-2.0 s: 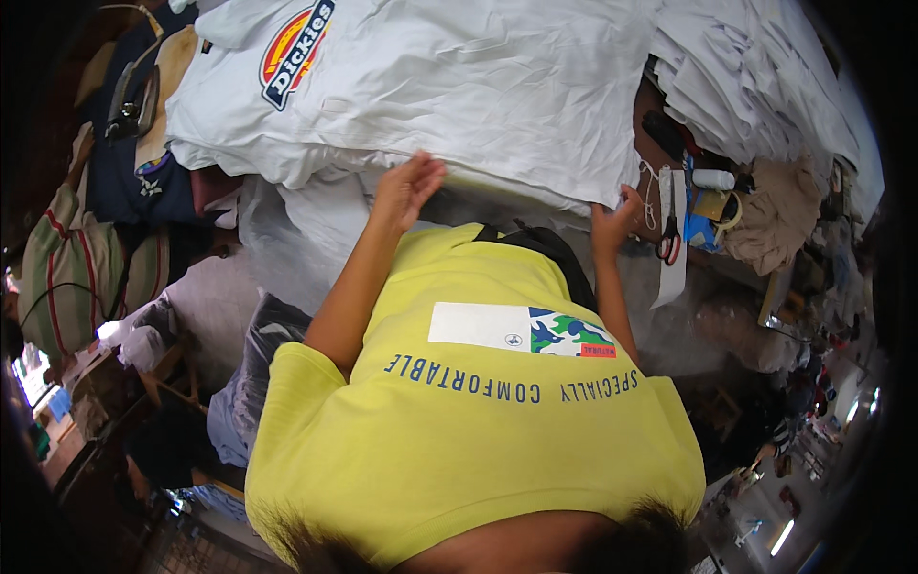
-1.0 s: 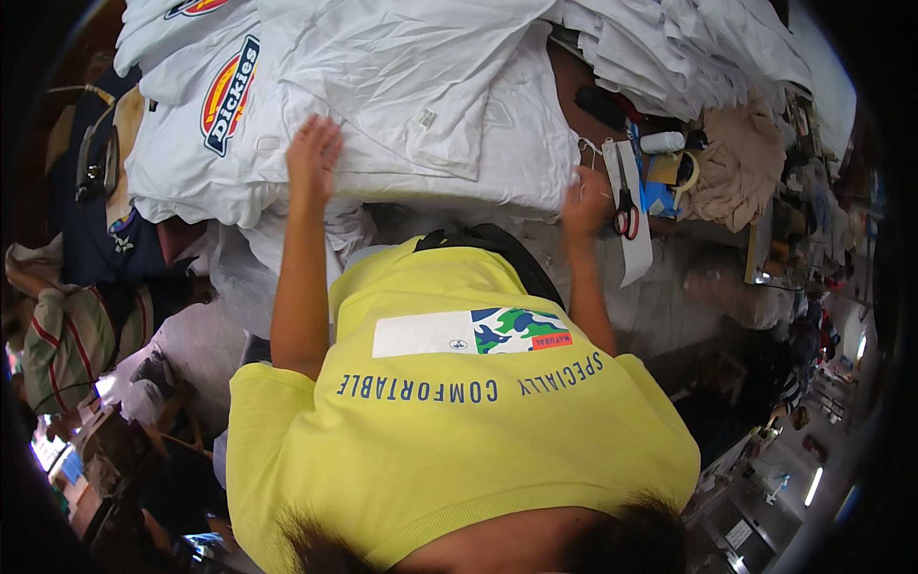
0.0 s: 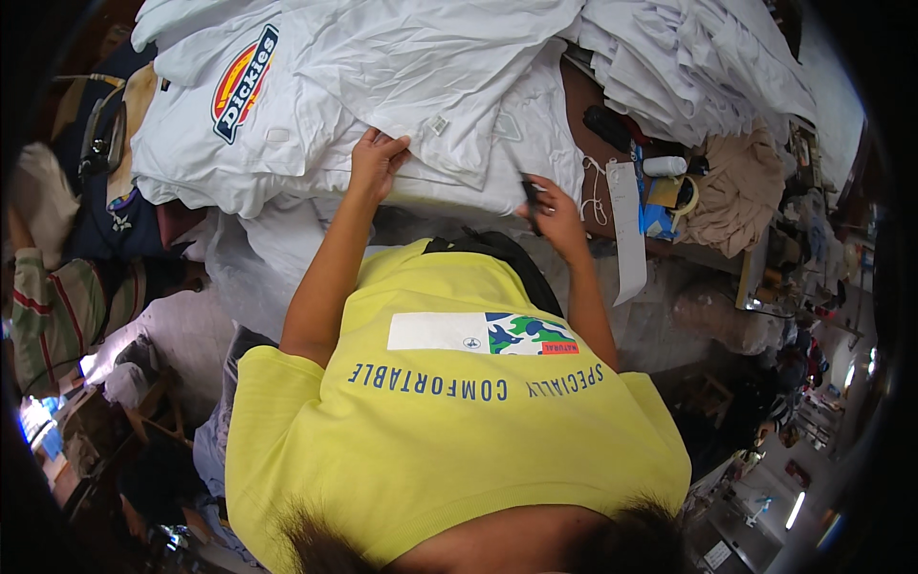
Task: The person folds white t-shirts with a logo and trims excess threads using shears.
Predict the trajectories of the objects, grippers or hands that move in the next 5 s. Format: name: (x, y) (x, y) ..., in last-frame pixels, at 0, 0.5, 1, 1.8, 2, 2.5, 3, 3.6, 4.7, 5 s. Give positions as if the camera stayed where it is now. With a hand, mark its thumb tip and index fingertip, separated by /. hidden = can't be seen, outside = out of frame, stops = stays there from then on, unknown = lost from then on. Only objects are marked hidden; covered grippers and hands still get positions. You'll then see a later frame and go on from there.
scissors with red and black handles: (526, 191) (451, 157) (456, 159) (437, 140) (434, 138) (427, 132) (478, 143) (625, 191) (625, 212) (625, 212)
white logo t-shirt: (438, 79) (430, 66) (429, 66) (427, 58) (426, 59) (425, 57) (429, 59) (430, 75) (447, 89) (446, 95)
left hand: (406, 138)/(395, 124) (407, 141)/(392, 115) (408, 136)/(397, 115) (398, 131)/(391, 114) (399, 130)/(392, 114) (401, 132)/(394, 115) (405, 131)/(400, 113) (354, 165)/(357, 146) (298, 151)/(293, 146) (407, 184)/(420, 157)
right hand: (523, 211)/(529, 177) (452, 198)/(468, 158) (457, 193)/(469, 160) (440, 180)/(454, 136) (438, 178)/(452, 136) (429, 177)/(447, 129) (472, 171)/(490, 139) (611, 201)/(617, 196) (615, 181)/(623, 172) (504, 178)/(504, 153)

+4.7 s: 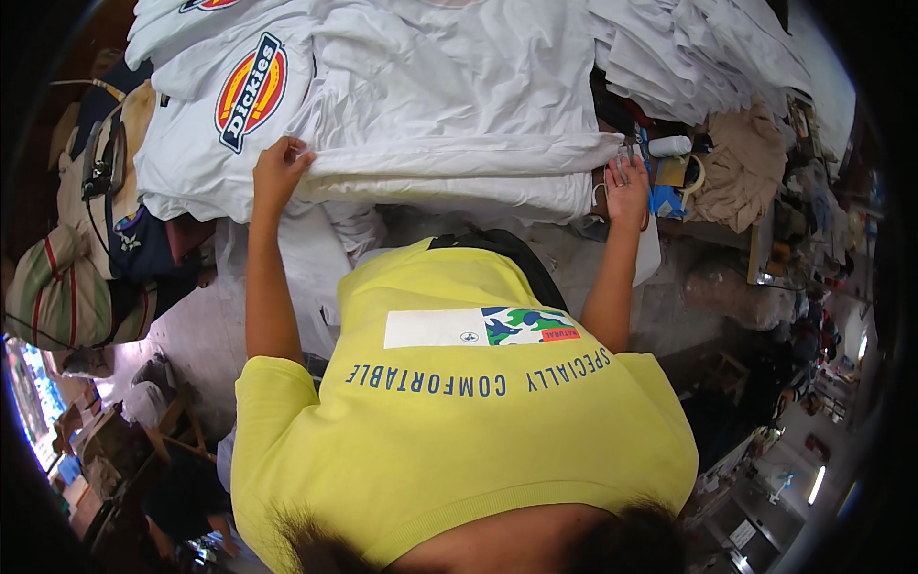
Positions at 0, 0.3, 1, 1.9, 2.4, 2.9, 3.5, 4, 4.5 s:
white logo t-shirt: (452, 83) (452, 90) (454, 96) (459, 96) (460, 99) (458, 104) stops
left hand: (307, 155)/(302, 150) (420, 180)/(431, 152) (405, 199)/(421, 175) (405, 193)/(416, 154) (405, 194)/(426, 159) (406, 163)/(406, 143) (408, 162)/(404, 143) (411, 192)/(412, 191) (412, 177)/(418, 164)
right hand: (623, 164)/(630, 155) (516, 168)/(514, 143) (508, 183)/(508, 155) (548, 171)/(562, 144) (548, 171)/(562, 145) (533, 159)/(532, 141) (434, 151)/(435, 142) (451, 180)/(451, 181) (447, 164)/(447, 156)

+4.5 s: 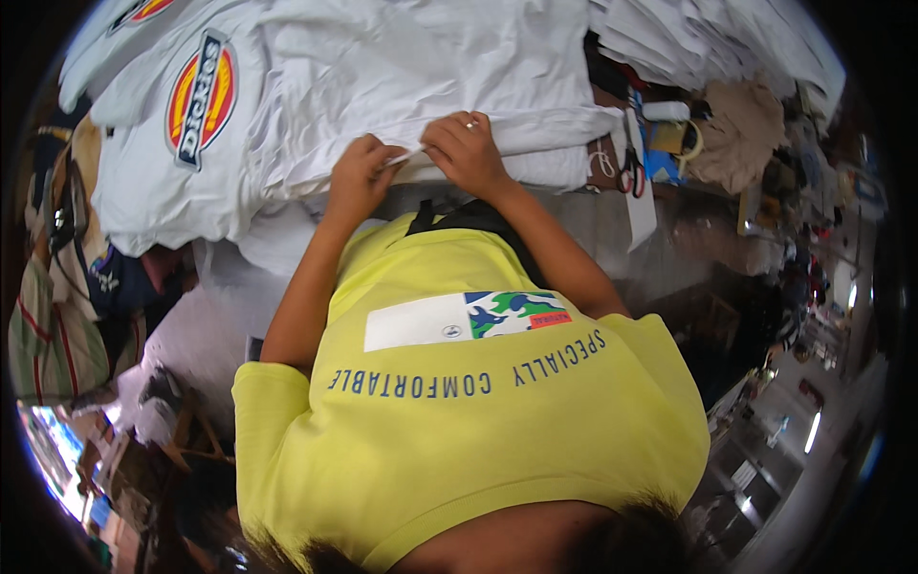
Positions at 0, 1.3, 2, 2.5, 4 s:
small piece of masking tape: hidden (679, 162) (559, 140) (403, 137) (401, 150)
left hand: (393, 168)/(398, 152) (381, 130)/(380, 141) (385, 136)/(373, 131) (383, 139)/(369, 138) (356, 150)/(347, 149)
right hand: (430, 150)/(430, 142) (679, 169)/(675, 166) (650, 163)/(648, 165) (417, 147)/(398, 115) (468, 128)/(478, 106)

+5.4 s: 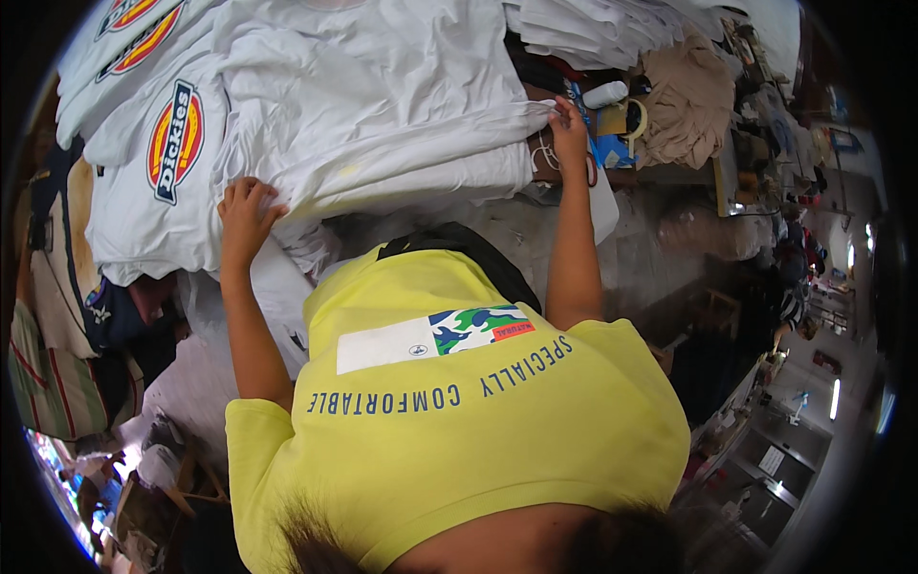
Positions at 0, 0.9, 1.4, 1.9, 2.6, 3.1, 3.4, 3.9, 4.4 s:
white logo t-shirt: (380, 98) (381, 99) (375, 100) (395, 302) (350, 141) (116, 509) (171, 542) (141, 456) (95, 465)
small piece of masking tape: (346, 171) hidden hidden hidden (296, 55) hidden hidden hidden hidden
left hand: (277, 204)/(267, 195) (243, 204)/(251, 178) (226, 250)/(231, 243) (158, 531)/(168, 530) (274, 258)/(275, 249) (31, 382)/(30, 339) (39, 407)/(34, 371) (66, 334)/(35, 318) unknown
right hand: (548, 113)/(555, 98) (567, 162)/(567, 155) (548, 146)/(552, 149) (752, 313)/(749, 294) (526, 193)/(520, 186) (709, 21)/outside outside (654, 5)/outside (700, 45)/(684, 15)

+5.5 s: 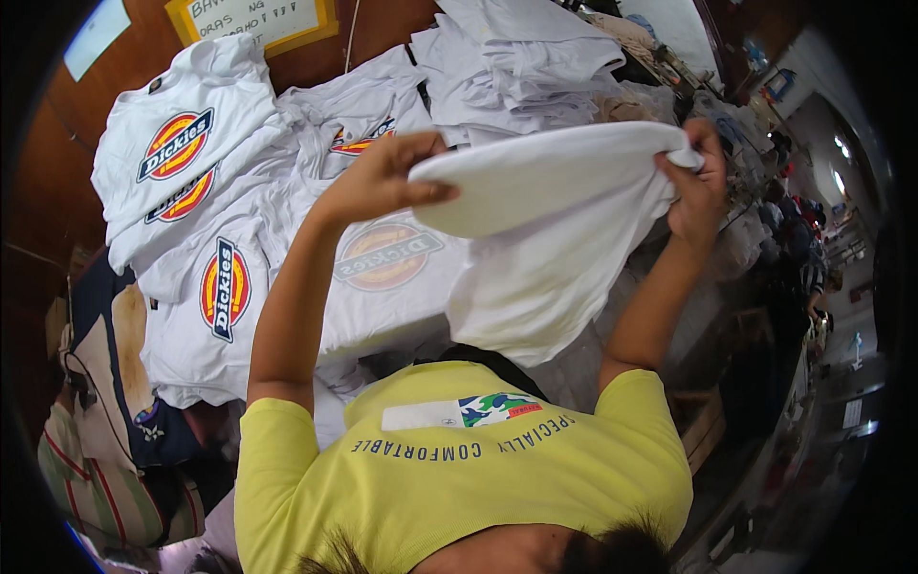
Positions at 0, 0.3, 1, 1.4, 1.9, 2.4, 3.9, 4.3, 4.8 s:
white logo t-shirt: (552, 230) (549, 246) (546, 27) (492, 103) stops
white logo t-shirt: (387, 265) (387, 265) (387, 265) (387, 265) (378, 258) (391, 283) (338, 272) (344, 236) (346, 244)
left hand: (460, 191)/(448, 171) (671, 189)/(674, 164) (540, 260)/(553, 237) (312, 328)/(303, 317) (287, 327)/(281, 322) (306, 340)/(290, 326) (111, 265)/(114, 247) (250, 275)/(229, 260) (252, 348)/(251, 332)
right hand: (659, 154)/(684, 135) (596, 246)/(636, 221) outside (502, 21)/(506, 16) (491, 244)/(498, 233) (530, 243)/(535, 237) (570, 102)/(574, 87) (448, 210)/(445, 194) (494, 243)/(489, 238)

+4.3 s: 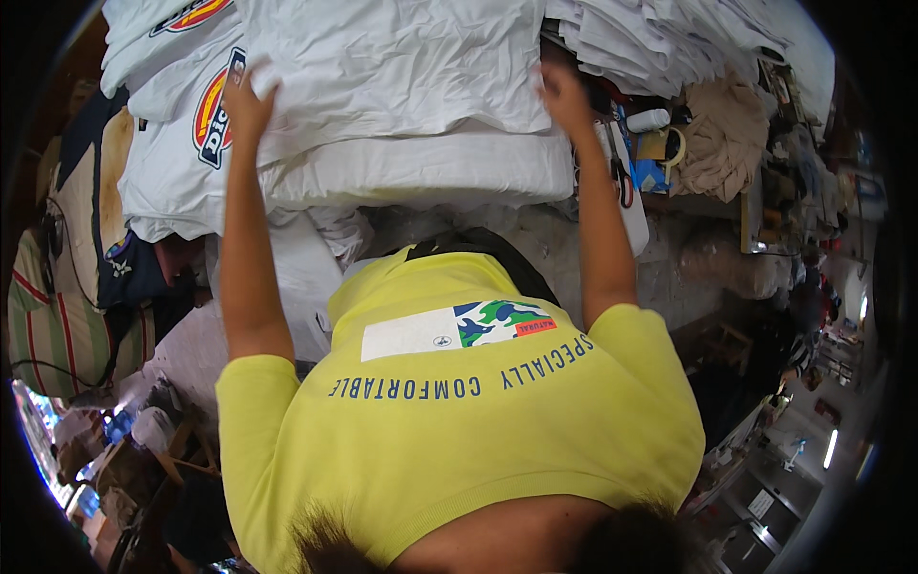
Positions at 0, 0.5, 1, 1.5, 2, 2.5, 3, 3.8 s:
white logo t-shirt: (402, 65) (401, 75) (404, 101) (389, 114) (376, 115) (376, 113) (395, 89) (402, 87)
left hand: (268, 88)/(248, 69) (246, 172)/(249, 155) (269, 206)/(265, 185) (229, 205)/(230, 201) (226, 202)/(232, 200) (241, 189)/(242, 195) (235, 160)/(231, 157) (320, 175)/(292, 142)
right hand: (529, 84)/(532, 67) (564, 142)/(561, 134) (558, 203)/(559, 196) (551, 190)/(546, 174) (552, 182)/(545, 169) (566, 192)/(564, 185) (583, 123)/(587, 116) (500, 148)/(516, 115)

